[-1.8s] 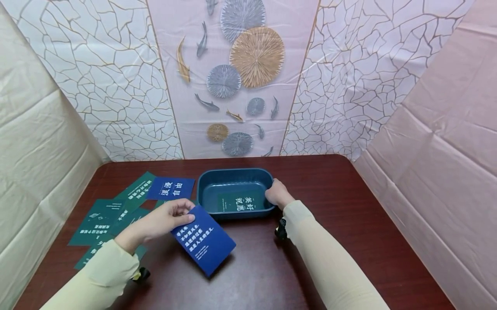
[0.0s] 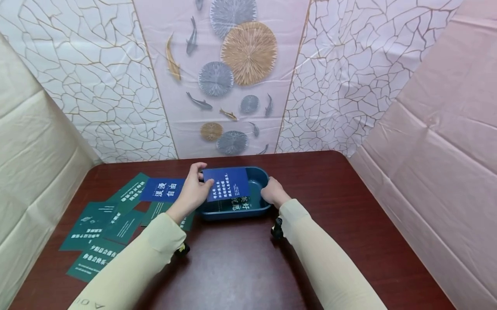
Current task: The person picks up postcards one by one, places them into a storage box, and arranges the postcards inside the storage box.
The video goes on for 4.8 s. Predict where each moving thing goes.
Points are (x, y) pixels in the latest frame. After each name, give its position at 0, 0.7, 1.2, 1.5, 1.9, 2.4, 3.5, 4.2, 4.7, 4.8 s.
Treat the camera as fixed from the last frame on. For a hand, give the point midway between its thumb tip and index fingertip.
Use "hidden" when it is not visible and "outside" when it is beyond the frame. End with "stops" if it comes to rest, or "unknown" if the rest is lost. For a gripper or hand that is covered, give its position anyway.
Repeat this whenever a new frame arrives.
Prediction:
blue postcard with lines of small text: (225, 184) (234, 196) (236, 198) stops
left hand: (216, 172) (226, 188) (228, 191) (230, 194) (231, 197) (231, 198) (176, 177) (161, 190) stops

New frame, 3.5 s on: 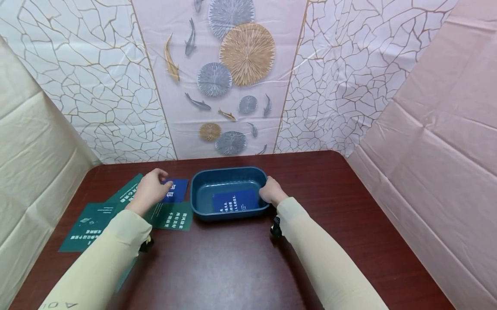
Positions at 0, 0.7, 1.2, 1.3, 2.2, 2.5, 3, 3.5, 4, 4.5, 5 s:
blue postcard with four large characters: (169, 190) (165, 190) (165, 190) (165, 190) (165, 190) (165, 188) (161, 184) (166, 172) (169, 169) (191, 170) (217, 178)
left hand: (175, 177) (160, 190) (160, 192) (160, 192) (157, 192) (156, 188) (147, 180) (150, 170) (151, 166) (174, 165) (202, 168)

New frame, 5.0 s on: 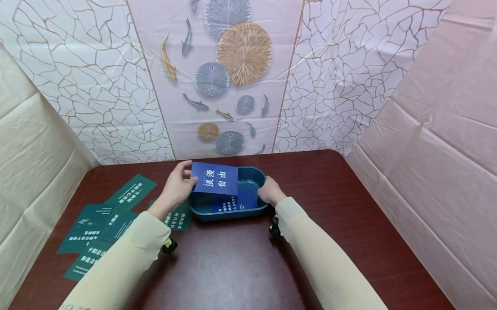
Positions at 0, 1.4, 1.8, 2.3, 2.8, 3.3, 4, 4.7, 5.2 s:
blue postcard with four large characters: (214, 178) (233, 195) (234, 196) (235, 199) stops
green postcard with three text lines: (175, 219) (175, 219) (175, 219) (175, 219) (175, 219) (175, 219) (175, 219) (175, 219) (165, 214)
left hand: (200, 168) (220, 188) (221, 191) (223, 193) (225, 195) (227, 199) (228, 195) (180, 189) (168, 207)

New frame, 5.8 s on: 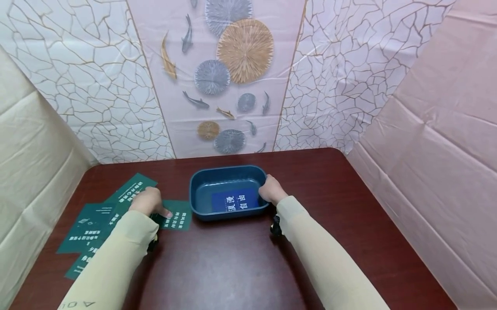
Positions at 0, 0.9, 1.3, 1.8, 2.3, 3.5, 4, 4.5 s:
green postcard with three text lines: (169, 215) (169, 215) (168, 213) (166, 211) (154, 196) (202, 175) (211, 180) (225, 187)
left hand: (168, 206) (166, 205) (165, 199) (163, 191) (145, 178) (189, 163) (200, 167) (216, 173)

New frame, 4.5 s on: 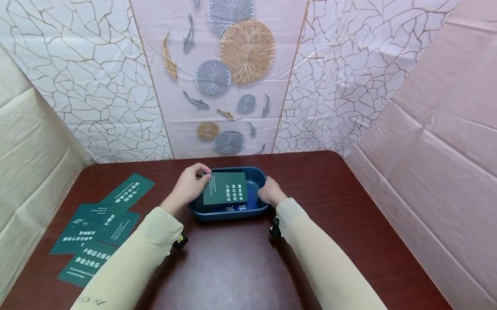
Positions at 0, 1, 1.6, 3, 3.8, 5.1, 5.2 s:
green postcard with three text lines: (224, 188) (233, 199) stops
left hand: (216, 174) (224, 193) (229, 197) (229, 199) (181, 186) (98, 214) (98, 213)

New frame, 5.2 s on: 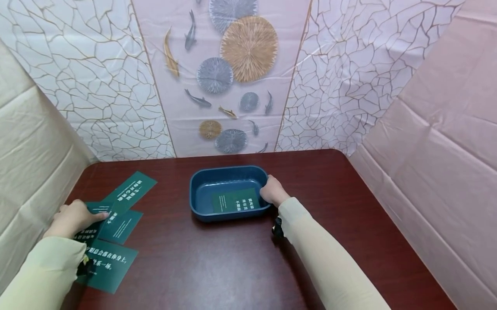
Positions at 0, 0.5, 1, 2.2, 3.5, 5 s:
green postcard with a small drawing: (87, 226) (85, 227) (83, 226) (99, 200) (196, 170) (234, 194)
left hand: (100, 211) (96, 219) (94, 221) (97, 183) (190, 158) (233, 185)

